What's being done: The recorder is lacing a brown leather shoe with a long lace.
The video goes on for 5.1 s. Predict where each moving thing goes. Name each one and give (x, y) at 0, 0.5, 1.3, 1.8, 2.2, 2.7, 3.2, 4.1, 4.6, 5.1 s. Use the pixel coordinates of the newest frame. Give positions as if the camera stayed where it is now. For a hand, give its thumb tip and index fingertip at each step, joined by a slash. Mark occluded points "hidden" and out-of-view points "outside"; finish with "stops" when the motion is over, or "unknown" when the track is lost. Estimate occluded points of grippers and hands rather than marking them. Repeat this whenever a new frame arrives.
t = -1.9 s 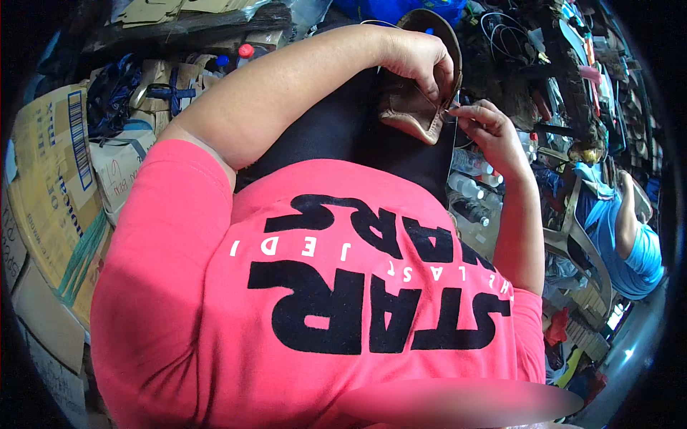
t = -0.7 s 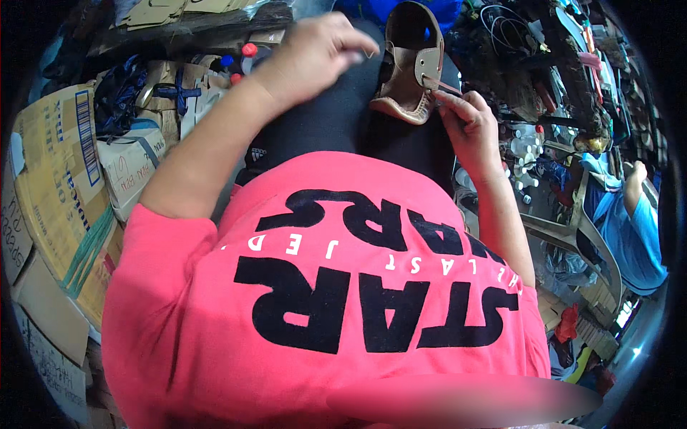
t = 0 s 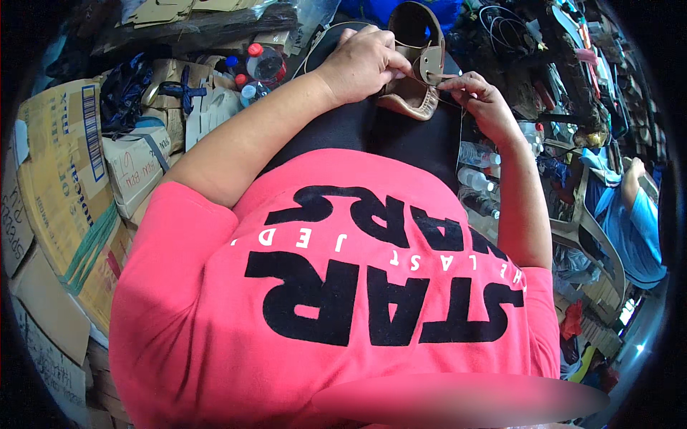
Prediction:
long thin tan lace: (414, 73) (414, 73) (422, 86) (427, 93) (444, 99) (427, 88) (449, 87) (440, 91) (433, 93) (425, 92)
left hand: (397, 73)/(405, 71) (396, 76)/(405, 74) (414, 86)/(415, 71) (400, 86)/(403, 81) (399, 86)/(404, 86) (396, 86)/(400, 84) (428, 93)/(422, 91) (415, 72)/(429, 47) (421, 88)/(427, 78) (416, 89)/(423, 91)
right hand: (453, 93)/(440, 87) (452, 93)/(439, 86) (439, 95)/(436, 83) (442, 102)/(445, 100) (471, 107)/(473, 106) (444, 98)/(442, 93) (501, 62)/(487, 62) (456, 92)/(453, 85) (446, 100)/(443, 93) (454, 109)/(442, 105)

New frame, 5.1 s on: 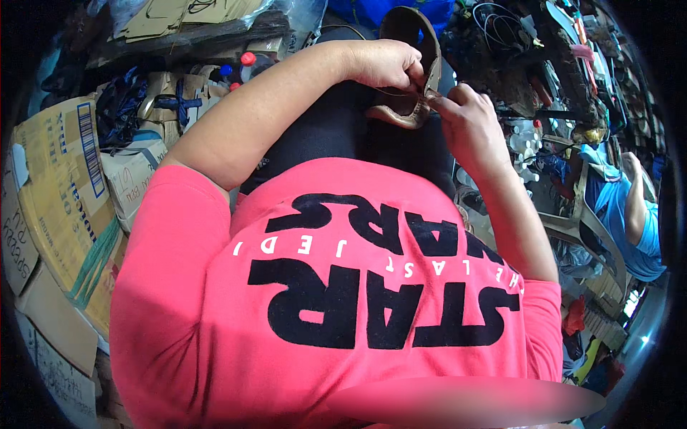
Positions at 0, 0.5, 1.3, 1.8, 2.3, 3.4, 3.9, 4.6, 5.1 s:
brown leather shoe: (411, 73) (408, 69) (403, 65) (403, 65) (413, 74) (408, 72) (413, 78) (433, 83) (413, 75)
long thin tan lace: (419, 95) (407, 87) (406, 78) (408, 80) (422, 99) (432, 102) (443, 104) (458, 112) (433, 94)
left hand: (410, 93)/(417, 95) (402, 80)/(410, 71) (312, 6)/(312, 24) outside/(277, 6) (421, 94)/(417, 68) (408, 90)/(413, 73) (423, 90)/(433, 86) (445, 102)/(456, 96) (410, 50)/(423, 40)
right hand: (448, 112)/(436, 108) (448, 97)/(435, 93) (508, 117)/(498, 116) (497, 130)/(482, 129) (427, 107)/(437, 101) (452, 117)/(443, 102) (467, 112)/(457, 103) (470, 117)/(461, 111) (444, 105)/(444, 93)

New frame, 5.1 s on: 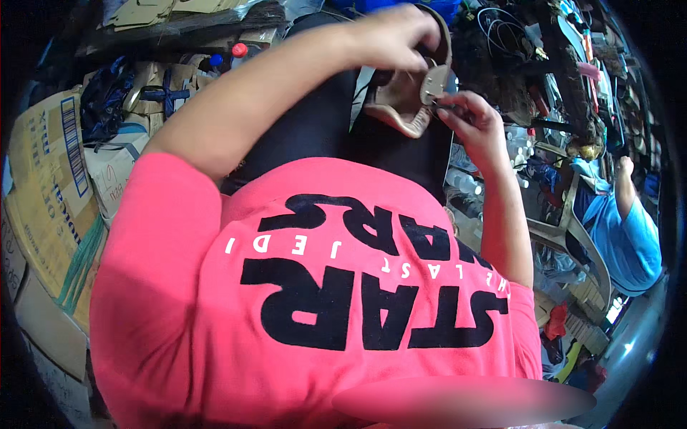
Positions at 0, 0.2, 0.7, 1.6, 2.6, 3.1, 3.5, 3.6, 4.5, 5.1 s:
brown leather shoe: (414, 79) (406, 74) (409, 72) (412, 72) (411, 73) (408, 72) stops
long thin tan lace: (433, 101) (389, 76) (404, 89) (414, 88) (419, 86) (411, 89) (413, 92) (414, 91) (414, 82) (423, 92)
left hand: (415, 53)/(429, 44) outside (375, 88)/(380, 84) (392, 81)/(399, 79) (395, 82)/(402, 83) (385, 88)/(392, 85) (396, 86)/(398, 79) (402, 83)/(403, 72) (392, 80)/(397, 73) (411, 89)/(411, 74)
right hand: (444, 113)/(445, 100) (442, 108)/(435, 63) (441, 107)/(447, 75) (444, 106)/(453, 75) (438, 106)/(436, 96) (433, 109)/(430, 95) (431, 102)/(428, 88) (432, 103)/(427, 89) (440, 104)/(433, 90) (431, 99)/(429, 88)

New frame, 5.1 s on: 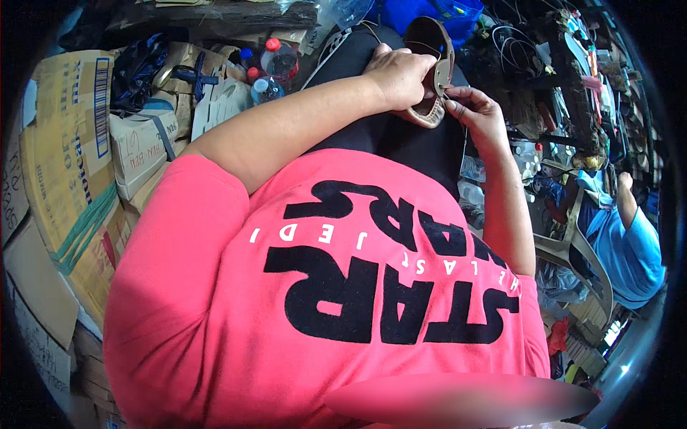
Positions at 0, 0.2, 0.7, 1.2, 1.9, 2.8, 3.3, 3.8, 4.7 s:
long thin tan lace: (440, 97) (435, 101) (438, 106) (452, 104) (423, 93) (423, 89) (452, 105) (445, 103) (428, 93)
left hand: (429, 93)/(429, 79) (427, 93)/(433, 84) (405, 89)/(410, 88) (415, 93)/(417, 91) (338, 66)/(342, 68) (232, 47)/(227, 44) (432, 87)/(445, 58) (434, 91)/(444, 81) (435, 93)/(453, 91)
right hand: (447, 104)/(446, 94) (443, 102)/(445, 98) (453, 112)/(457, 109) (481, 94)/(482, 90) (499, 133)/(496, 129) (549, 184)/(550, 190) (463, 111)/(461, 102) (456, 112)/(456, 105) (452, 115)/(451, 110)

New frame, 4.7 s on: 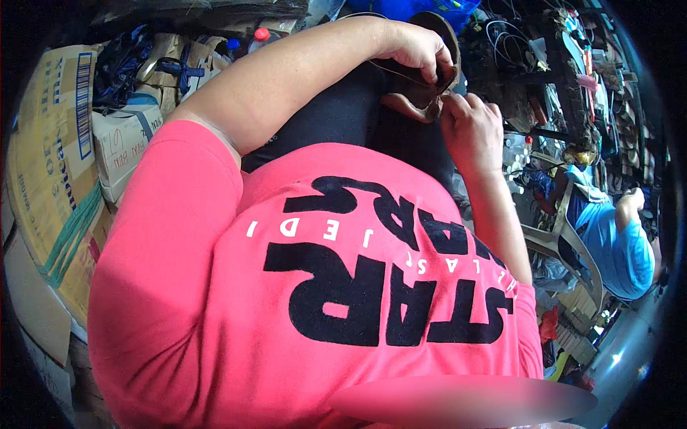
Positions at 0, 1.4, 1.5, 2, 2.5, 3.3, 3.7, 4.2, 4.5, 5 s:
brown leather shoe: (427, 73) (419, 67) (419, 67) (421, 67) (417, 63) (424, 67) stops
long thin tan lace: (423, 86) (417, 75) (416, 78) (449, 108) (446, 109) (414, 59) (426, 72) (428, 79) stops
left hand: (430, 86)/(449, 84) outside outside (428, 74)/(428, 34) (423, 81)/(419, 59) (345, 37)/(373, 34) (401, 61)/(423, 63) (408, 68)/(417, 68) stops
right hand: (448, 109)/(447, 104) (457, 159)/(459, 171) (456, 166)/(459, 179) (489, 118)/(484, 109) (464, 130)/(468, 135) (457, 104)/(453, 90) (459, 99)/(437, 52) (457, 101)/(456, 68) stops

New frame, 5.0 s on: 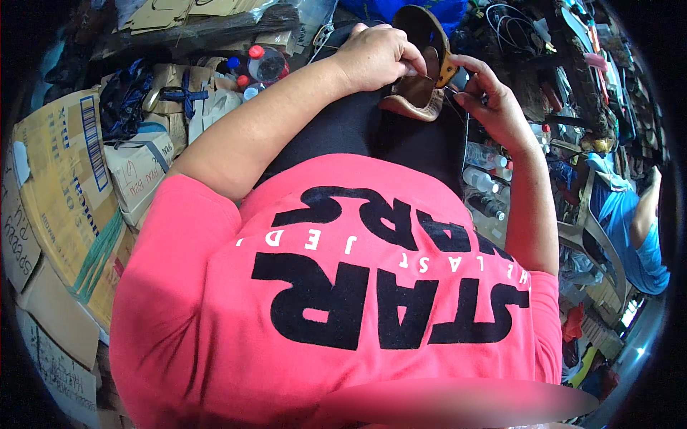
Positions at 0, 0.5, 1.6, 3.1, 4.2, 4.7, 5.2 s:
brown leather shoe: (421, 64) (419, 64) (418, 67) (415, 63) (422, 70) (444, 78) (446, 89)
long thin tan lace: (427, 78) (435, 85) (417, 83) (395, 77) (423, 85) (394, 74) (410, 72)
left hand: (408, 71)/(418, 68) (414, 77)/(420, 70) (359, 67)/(368, 65) (379, 84)/(350, 81) (309, 131)/(346, 58) (247, 94)/(268, 36) (476, 50)/(534, 67)
right hand: (456, 97)/(453, 64) (451, 97)/(448, 85) (474, 105)/(475, 104) (442, 102)/(450, 86) (443, 95)/(451, 106) (461, 105)/(466, 118) (458, 119)/(465, 132)

